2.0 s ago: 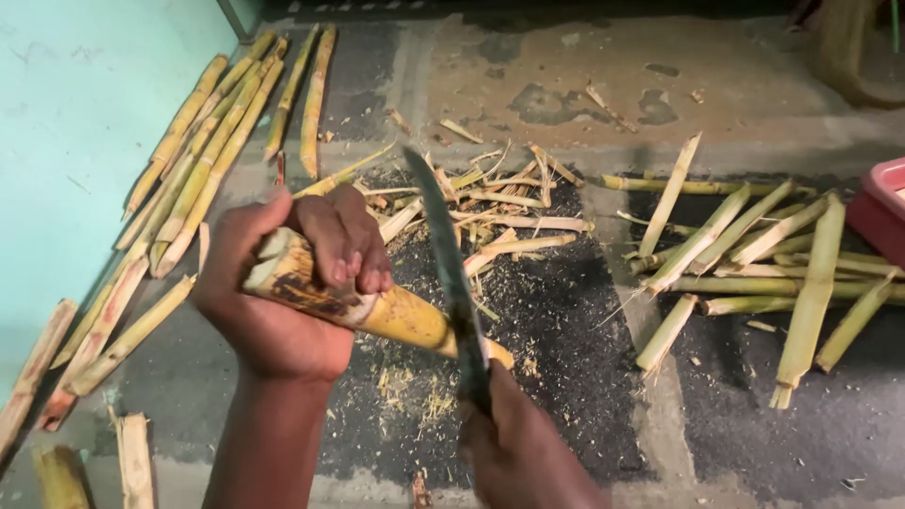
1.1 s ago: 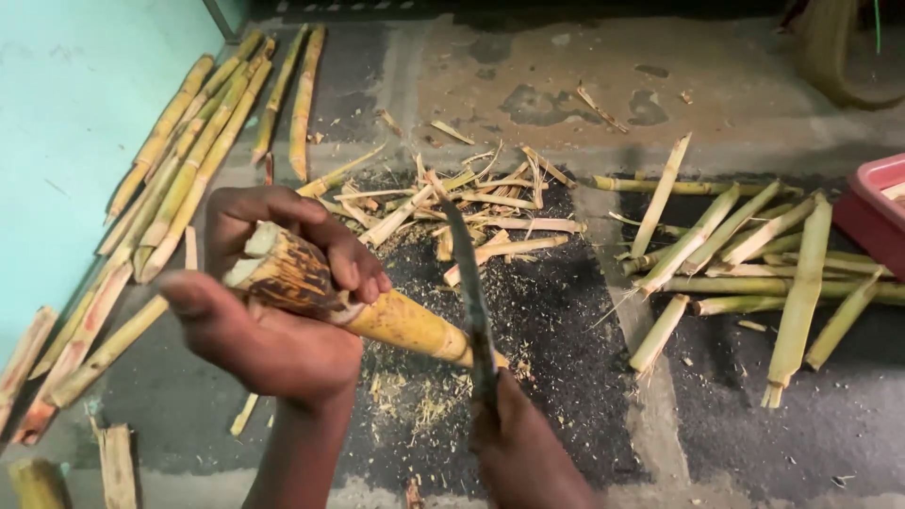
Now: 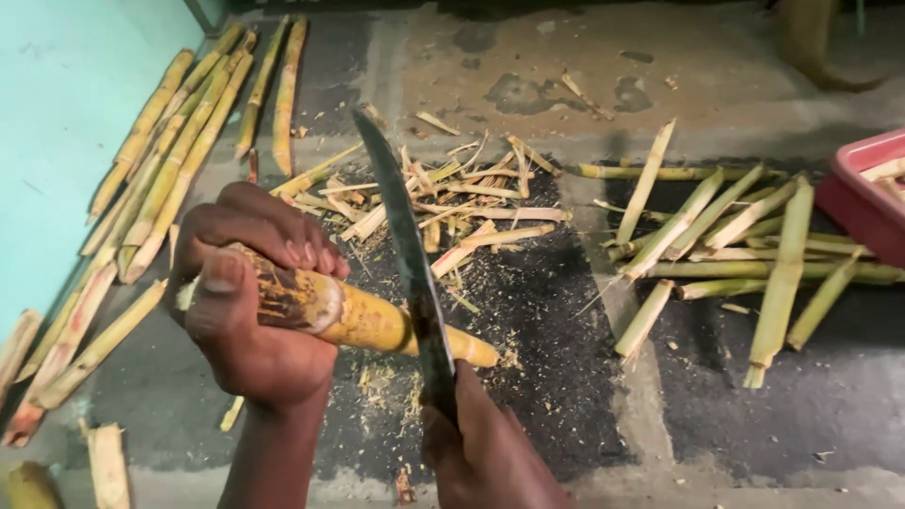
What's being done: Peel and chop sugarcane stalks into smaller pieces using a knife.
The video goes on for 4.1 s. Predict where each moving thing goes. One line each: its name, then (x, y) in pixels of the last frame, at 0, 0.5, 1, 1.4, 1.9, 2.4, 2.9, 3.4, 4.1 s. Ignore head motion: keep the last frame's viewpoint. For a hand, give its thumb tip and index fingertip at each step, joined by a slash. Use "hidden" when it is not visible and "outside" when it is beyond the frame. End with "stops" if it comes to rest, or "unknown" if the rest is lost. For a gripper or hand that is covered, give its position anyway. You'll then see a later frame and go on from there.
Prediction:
curved knife with wooden handle: (423, 297) (418, 295) (428, 285) (448, 298) (437, 300) (437, 300) (500, 361) (490, 322) (397, 370)
long thick yellow sugarcane stalk with a dark end: (361, 317) (358, 308) (365, 301) (368, 304) (365, 299) (370, 305) (381, 292) (317, 232) (141, 372)
left hand: (242, 266)/(280, 263) (218, 247)/(257, 239) (221, 239)/(258, 237) (212, 246)/(270, 236) (190, 231)/(254, 232) (208, 245)/(262, 237) (263, 209)/(267, 202) (346, 227)/(323, 222) (147, 365)/(99, 359)
right hand: (433, 422)/(429, 400) (446, 410)/(441, 405) (454, 398)/(443, 398) (442, 409)/(434, 374) (433, 411)/(424, 389) (435, 414)/(426, 404) (467, 392)/(482, 392) (498, 378)/(511, 329) (559, 353)/(561, 323)

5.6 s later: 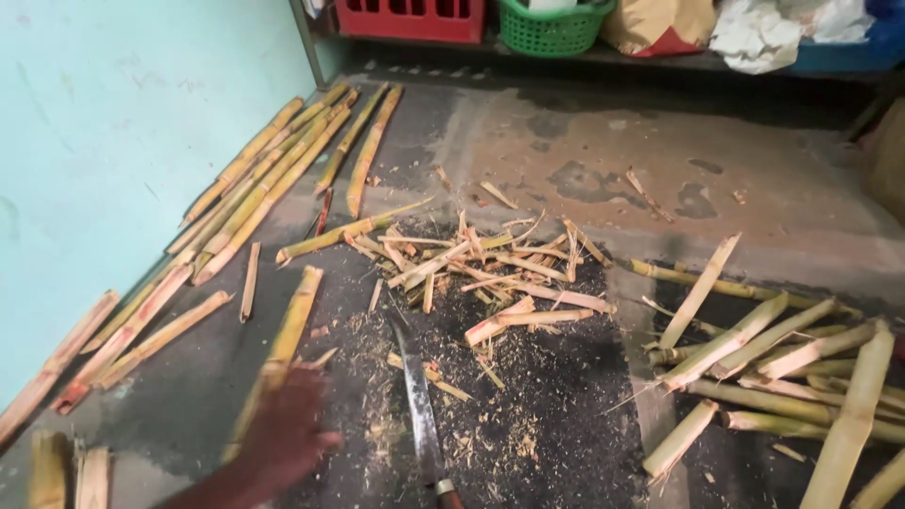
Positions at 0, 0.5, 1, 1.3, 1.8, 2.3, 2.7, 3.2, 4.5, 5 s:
long thick yellow sugarcane stalk with a dark end: (274, 368) (153, 440) stops
pink plastic tray: hidden hidden outside outside (701, 406) (462, 366) (474, 370) (463, 370) stops
long flat pale green sugarcane piece: (853, 424) (853, 424) (853, 424) (853, 424) (853, 424) (853, 424) (853, 424) (828, 467) (443, 362) (443, 362)
short split sugarcane piece: (880, 485) (880, 485) (880, 485) (880, 485) (880, 485) (880, 485) (880, 485) (880, 485) outside (782, 342)
left hand: (338, 430)/(320, 386) (494, 503)/outside outside outside (468, 415)/(446, 366) (294, 386)/(299, 364) (300, 356)/(286, 328) (309, 384)/(307, 343) (360, 428)/(359, 391) (359, 427)/(359, 388)

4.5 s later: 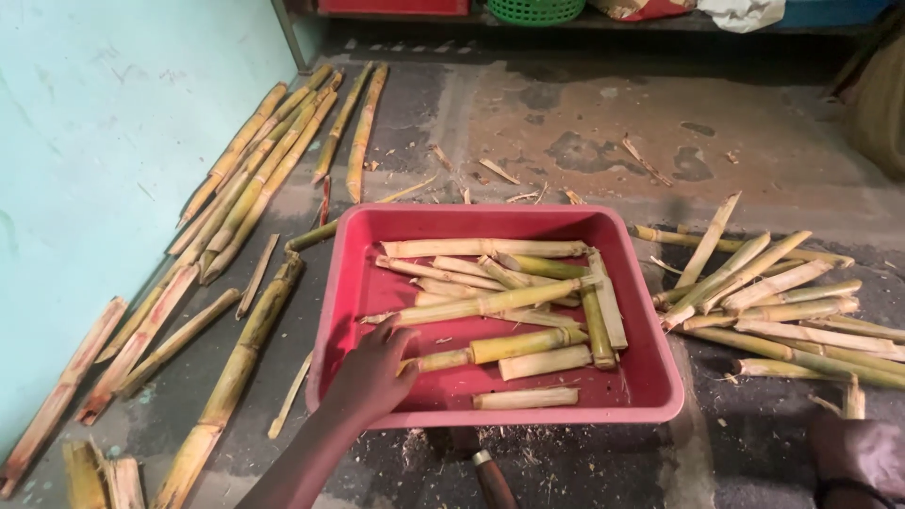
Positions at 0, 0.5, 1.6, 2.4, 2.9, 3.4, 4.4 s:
short split sugarcane piece: (854, 410) (771, 264) (470, 341) (470, 341) hidden hidden hidden
long green sugarcane piece: (792, 355) hidden (759, 344) (582, 238) (475, 321) (493, 349) (493, 349)
thick yellow-green sugarcane piece: (488, 351) (488, 351) (488, 351) (488, 351) (488, 351) (499, 380) (489, 360)
long pale split sugarcane piece: (817, 336) (817, 336) (820, 341) (735, 266) (710, 268) stops
left hand: (415, 364)/(410, 333) (415, 361)/(412, 329) (422, 366)/(415, 331) (402, 337)/(382, 308) (439, 372)/(426, 324) (439, 389)/(424, 379) (439, 363)/(425, 372)
right hand: (791, 348)/(850, 360) (764, 291)/(764, 280) (716, 353)/(726, 327) (601, 273)/(598, 232) (570, 327)/(572, 295) (549, 372)/(549, 351) (549, 373)/(545, 360)

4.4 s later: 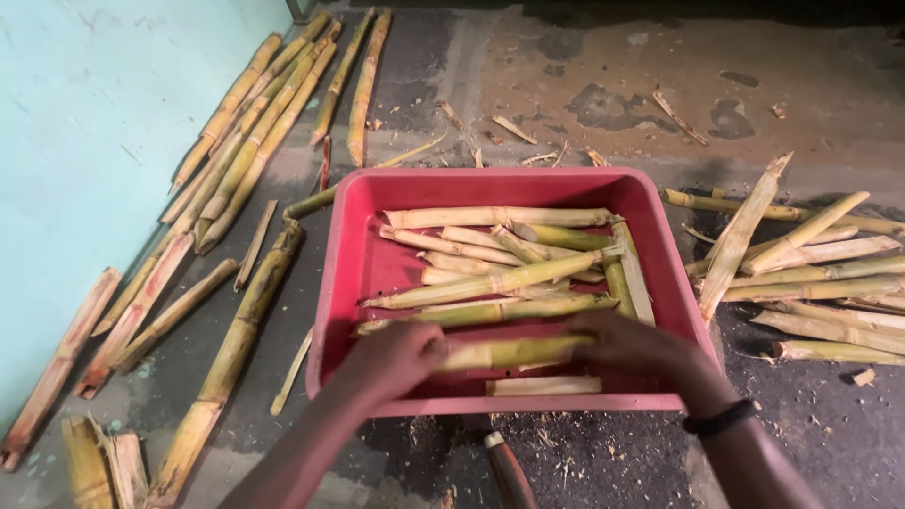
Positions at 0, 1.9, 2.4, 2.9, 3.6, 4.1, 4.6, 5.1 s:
curved knife with wooden handle: (496, 450) hidden (668, 387) outside outside outside outside outside
thick yellow-green sugarcane piece: (502, 352) outside outside outside outside outside outside outside
left hand: (446, 344)/(431, 353) (352, 446)/outside (308, 473)/outside (358, 472)/outside (339, 496)/outside (342, 465)/(398, 492) (341, 461)/outside (362, 474)/outside

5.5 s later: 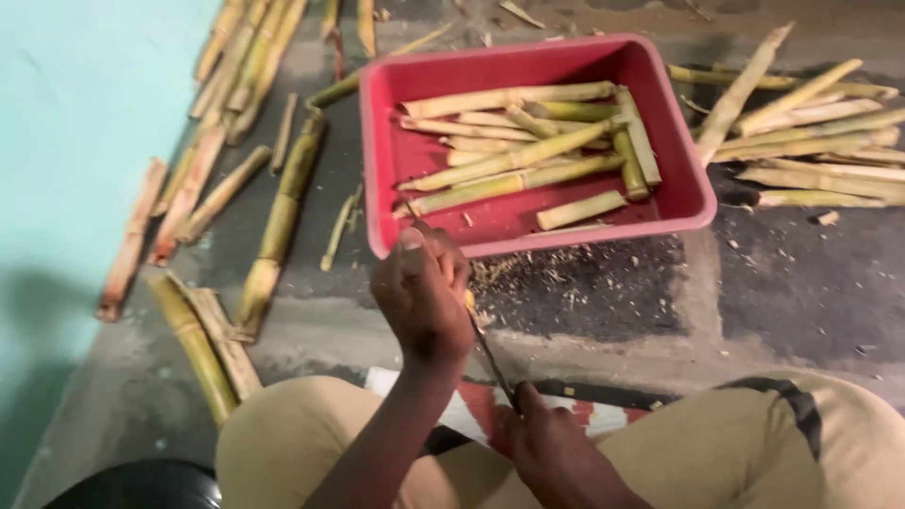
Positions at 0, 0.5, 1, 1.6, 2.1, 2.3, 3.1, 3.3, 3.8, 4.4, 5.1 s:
curved knife with wooden handle: (489, 356) (505, 362) (738, 282) hidden (797, 234) outside (602, 187) (725, 161) (655, 193) outside (701, 35)
thick yellow-green sugarcane piece: (464, 301) (458, 319) (587, 78) outside (604, 43) outside (461, 11) (462, 18) outside outside outside
left hand: (405, 240)/(430, 282) (400, 234)/(424, 277) outside outside outside outside outside outside outside outside unknown
right hand: (507, 420)/(515, 399) (521, 409)/(521, 418) (591, 306)/(599, 327) (632, 291)/(642, 329) (606, 226)/(603, 272) (633, 222)/(617, 281) (557, 216)/(553, 263) (609, 195)/(593, 241) (584, 265)/(557, 299) (557, 160)/(596, 142) (585, 143)/(601, 144)

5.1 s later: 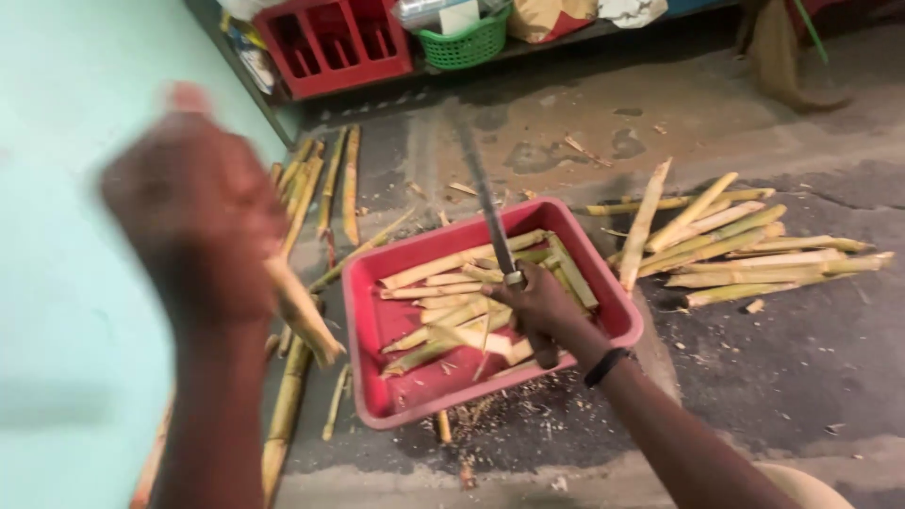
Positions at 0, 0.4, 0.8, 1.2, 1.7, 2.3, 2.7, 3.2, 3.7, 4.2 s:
curved knife with wooden handle: (499, 240) (650, 237) (755, 162) (819, 220) (787, 297) (658, 307) stops
thick yellow-green sugarcane piece: (287, 290) (448, 324) (517, 338) (508, 334) (502, 355) stops
bunch of cut sugarcane pieces: (715, 240) (715, 240) (715, 240) (715, 240) (715, 240) (715, 240) (715, 240) (683, 244) (674, 228) (538, 186)
left hand: (172, 103)/(233, 205) (588, 190)/(548, 223) (539, 304)/(523, 300) (498, 365)/(496, 344) (505, 398)/(488, 339) (496, 395)/(510, 384) (500, 389)/(518, 380) (500, 391)/(518, 379) (508, 405)/(515, 370) (507, 292)/(464, 244)
right hand: (489, 290)/(507, 285) (614, 304)/(620, 306) (712, 264)/(725, 283) (779, 303)/(800, 319) (771, 306)/(830, 311) (678, 320)/(676, 275) (677, 291)/(657, 254) (668, 292)/(667, 267) (669, 235)/(653, 225) (521, 156)/(524, 131)

